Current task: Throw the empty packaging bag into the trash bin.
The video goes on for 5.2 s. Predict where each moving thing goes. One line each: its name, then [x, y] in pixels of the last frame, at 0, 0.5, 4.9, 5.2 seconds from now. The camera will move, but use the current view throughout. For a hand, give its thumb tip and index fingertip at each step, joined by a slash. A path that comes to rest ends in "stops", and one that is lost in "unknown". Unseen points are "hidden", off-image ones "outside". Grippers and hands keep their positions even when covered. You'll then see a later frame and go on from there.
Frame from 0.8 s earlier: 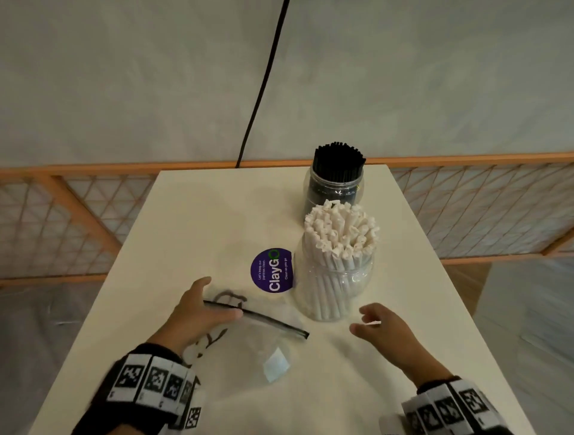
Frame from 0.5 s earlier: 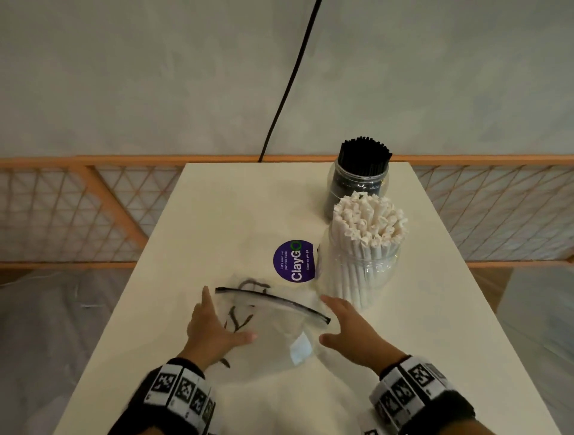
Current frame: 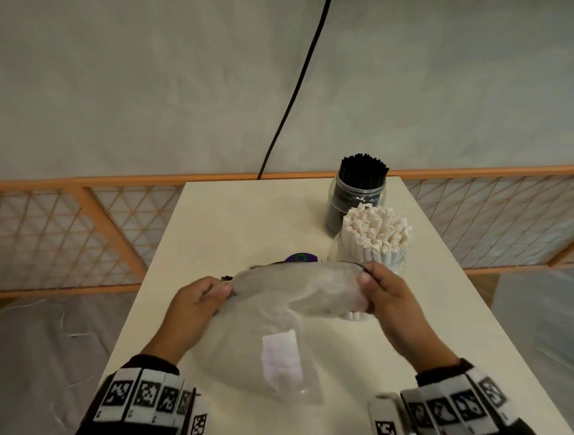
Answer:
translucent plastic zip bag: [278, 323] [328, 295] [517, 424] [535, 427]
left hand: [226, 285]/[227, 299] [277, 265]/[271, 284] [488, 344]/[470, 301] [499, 345]/[471, 301]
right hand: [352, 274]/[347, 281] [458, 214]/[462, 190] outside/[472, 425] outside/[504, 431]

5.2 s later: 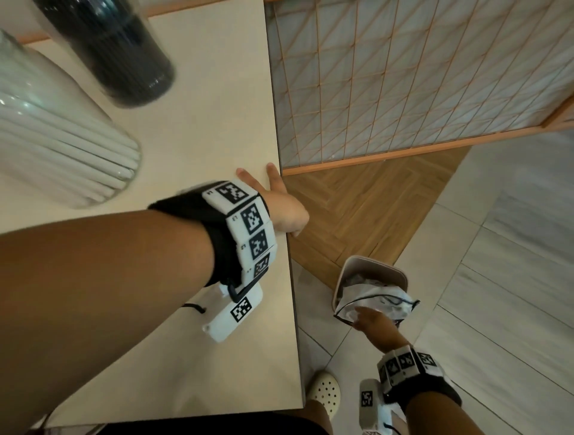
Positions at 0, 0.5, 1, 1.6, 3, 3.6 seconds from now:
clear jar of white straws: [56, 130] [56, 130] [56, 130] [5, 117] [2, 58] outside
clear jar of black straws: [109, 45] [109, 45] [109, 45] [109, 45] [79, 37] [74, 35]
left hand: [291, 219]/[269, 163] [250, 237]/[242, 206] [25, 203]/[41, 197] outside outside outside
right hand: [354, 323]/[354, 310] [367, 244]/[360, 215] [58, 124]/[84, 76] outside outside outside

